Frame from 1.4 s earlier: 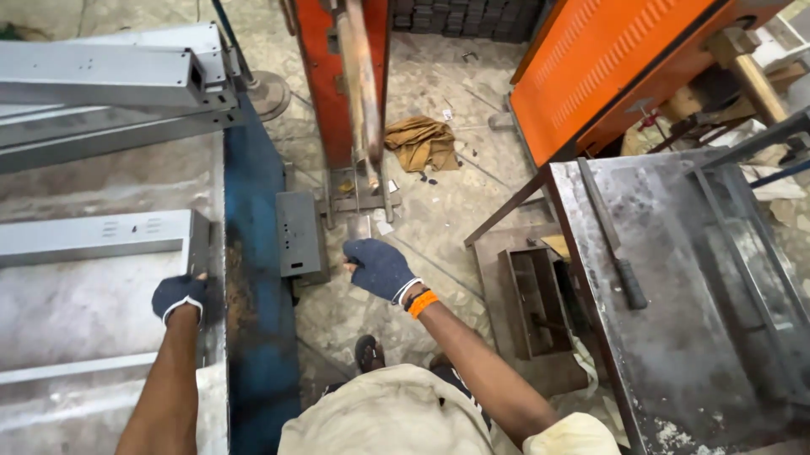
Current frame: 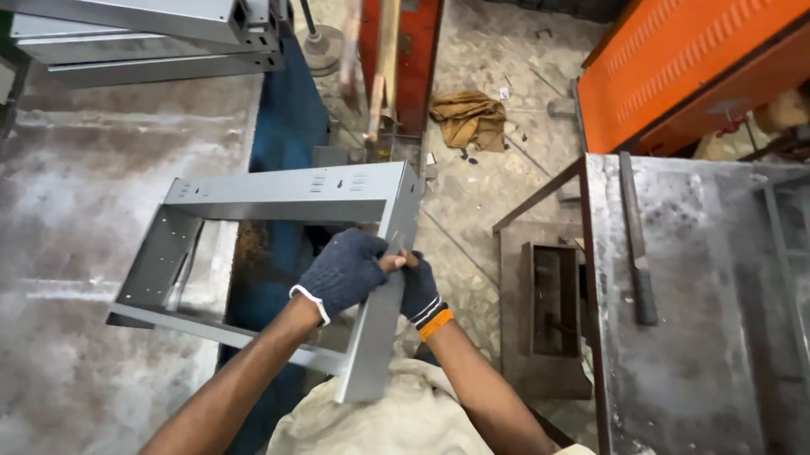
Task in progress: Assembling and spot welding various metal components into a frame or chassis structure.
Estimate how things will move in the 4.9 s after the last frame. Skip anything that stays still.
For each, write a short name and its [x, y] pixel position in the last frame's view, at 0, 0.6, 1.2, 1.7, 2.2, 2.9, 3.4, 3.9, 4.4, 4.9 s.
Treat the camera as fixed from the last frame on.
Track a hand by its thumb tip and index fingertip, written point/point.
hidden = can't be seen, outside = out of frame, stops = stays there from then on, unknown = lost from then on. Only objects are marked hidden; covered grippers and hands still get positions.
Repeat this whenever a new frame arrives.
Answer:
grey sheet-metal chassis frame: [266, 265] [472, 312] [524, 301] [414, 270] [359, 216] [288, 173] [282, 167] [274, 166] [253, 161] [245, 164]
small flat metal strip: [396, 245] [446, 245] [465, 272] [373, 245] [390, 234] [321, 218] [301, 125] [303, 116] [309, 113] [314, 117]
left hand: [398, 260]/[378, 262] [459, 258]/[442, 261] [475, 263]/[479, 275] [382, 241]/[395, 245] [384, 227]/[397, 232] [323, 216]/[341, 224] [303, 127]/[303, 117] [305, 119]/[305, 107] [306, 117]/[308, 104] [308, 125]/[320, 102]
right hand: [405, 249]/[387, 253] [468, 252]/[459, 240] [492, 240]/[481, 229] [397, 208]/[386, 197] [390, 174]/[406, 159] [354, 202]/[408, 134] [357, 202]/[404, 124] stops

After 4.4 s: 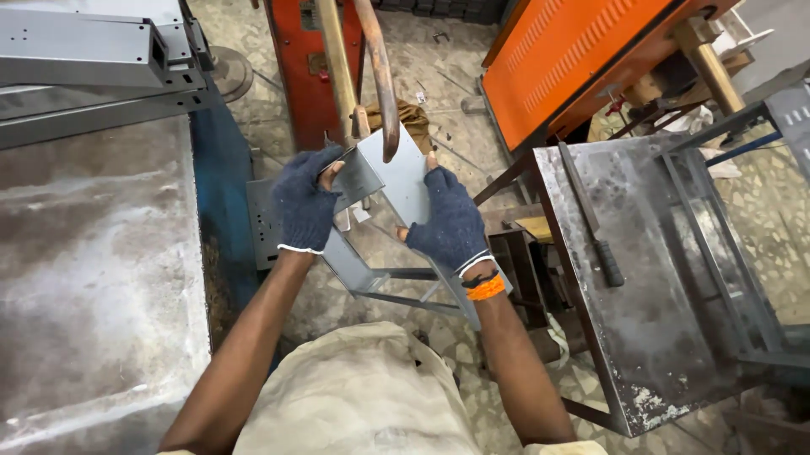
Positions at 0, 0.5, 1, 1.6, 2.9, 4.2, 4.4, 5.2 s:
grey sheet-metal chassis frame: [397, 230] [395, 232] [397, 230] [399, 232] [399, 222] [429, 225] [431, 225] [428, 232]
small flat metal strip: [339, 159] [341, 162] [339, 162] [349, 161] [361, 142] [347, 164] stops
left hand: [337, 164]/[336, 150] [338, 171]/[343, 145] [334, 172]/[340, 150] [377, 167]/[361, 137] [373, 146]/[348, 109] [353, 167]/[346, 148] stops

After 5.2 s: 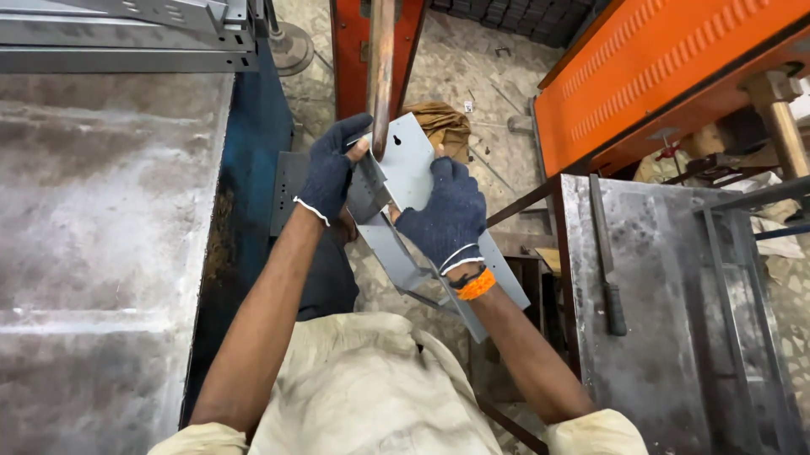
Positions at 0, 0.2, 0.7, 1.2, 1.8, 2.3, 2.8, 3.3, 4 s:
left hand: [369, 141]/[366, 120] [370, 143]/[369, 124] [374, 143]/[382, 124] [374, 138]/[384, 126] [401, 184]/[375, 130] [394, 172]/[374, 131] [392, 171]/[375, 135] [395, 175]/[377, 131] [387, 162]/[373, 126]

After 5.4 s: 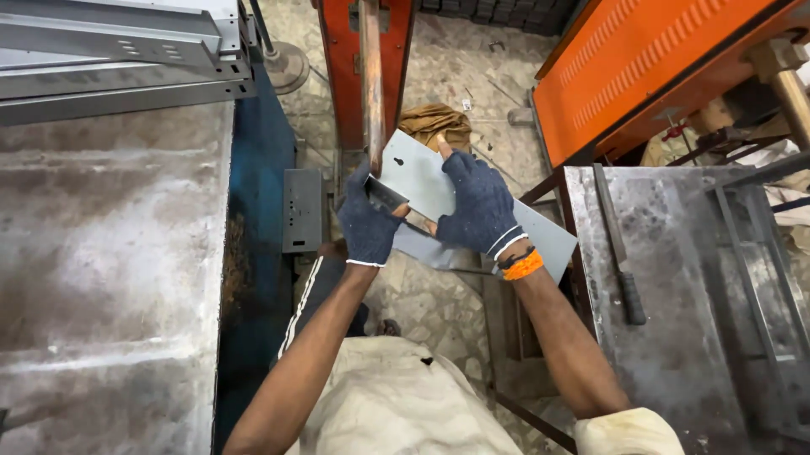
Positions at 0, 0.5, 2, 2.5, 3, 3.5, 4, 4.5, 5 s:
grey sheet-metal chassis frame: [443, 212] [443, 207] [409, 248] [427, 303] [392, 282] [409, 288] [422, 310] [407, 311] [363, 313]
small flat metal strip: [386, 195] [387, 193] [379, 210] [373, 256] [316, 204] [341, 192] [399, 222] [458, 272] [462, 264]
left hand: [415, 203]/[370, 166] [415, 200]/[369, 161] [402, 223]/[379, 169] [362, 248]/[372, 226] [302, 221]/[315, 236] [328, 211]/[334, 211] [391, 243]/[391, 233] [453, 297]/[465, 267] [429, 299]/[445, 274]
right hand: [430, 223]/[441, 138] [430, 223]/[439, 136] [396, 241]/[449, 179] [398, 301]/[449, 218] [449, 363]/[559, 251] [543, 326]/[624, 218] [608, 303]/[698, 249] [480, 327]/[494, 309] [403, 324]/[412, 294]

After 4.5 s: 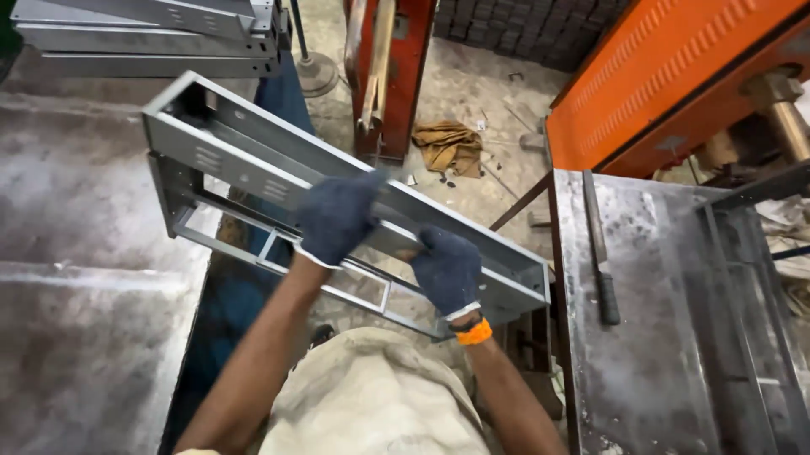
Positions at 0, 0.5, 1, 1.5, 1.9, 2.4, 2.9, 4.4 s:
grey sheet-metal chassis frame: [335, 215] [304, 224] [311, 224] [305, 249] [294, 271] [286, 232] [284, 190] [291, 159]
small flat metal strip: [380, 181] [391, 184] [161, 47] [287, 176] [334, 191] [292, 151] [300, 107] [314, 116]
left hand: [377, 209]/[382, 171] [362, 217]/[372, 186] [113, 63]/[142, 73] [269, 169]/[265, 189] [315, 189]/[311, 212] [273, 149]/[278, 175] [279, 103]/[284, 129] [299, 117]/[303, 132]
right hand: [405, 250]/[420, 235] [343, 250]/[355, 224] [338, 245]/[356, 246] [354, 267]/[378, 259] [381, 253]/[388, 232] [328, 225]/[367, 170] [320, 180]/[363, 120] [349, 123]/[357, 135]

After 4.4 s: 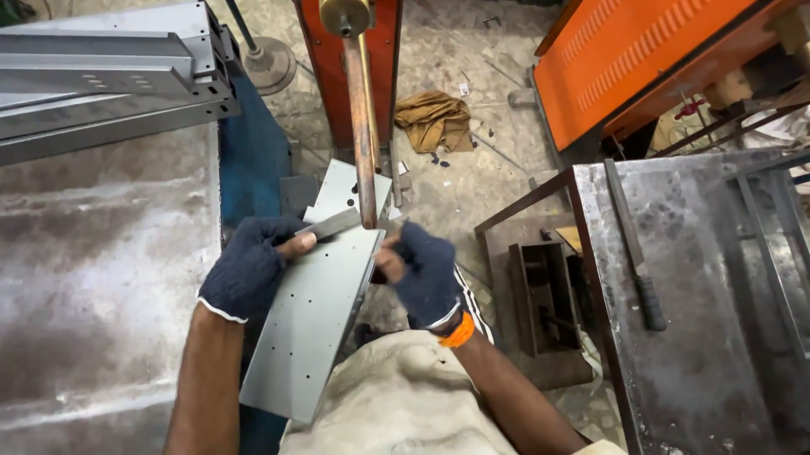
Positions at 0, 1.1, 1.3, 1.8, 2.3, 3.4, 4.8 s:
grey sheet-metal chassis frame: [316, 291] [333, 294] [334, 295] [329, 289] [324, 286] [318, 297] [317, 300]
small flat metal strip: [329, 226] [412, 203] [413, 201] [396, 185] [394, 183] [390, 187] [397, 201]
left hand: [313, 238]/[319, 246] [340, 229]/[327, 192] [340, 230]/[327, 194] [341, 225]/[330, 192] [342, 223]/[333, 188] [332, 219]/[322, 191] [324, 219]/[323, 201]
right hand: [384, 246]/[392, 246] [423, 212]/[420, 208] [427, 208]/[426, 195] [400, 190]/[386, 179] [402, 187]/[389, 167] [399, 193]/[383, 180] [390, 208]/[382, 189]

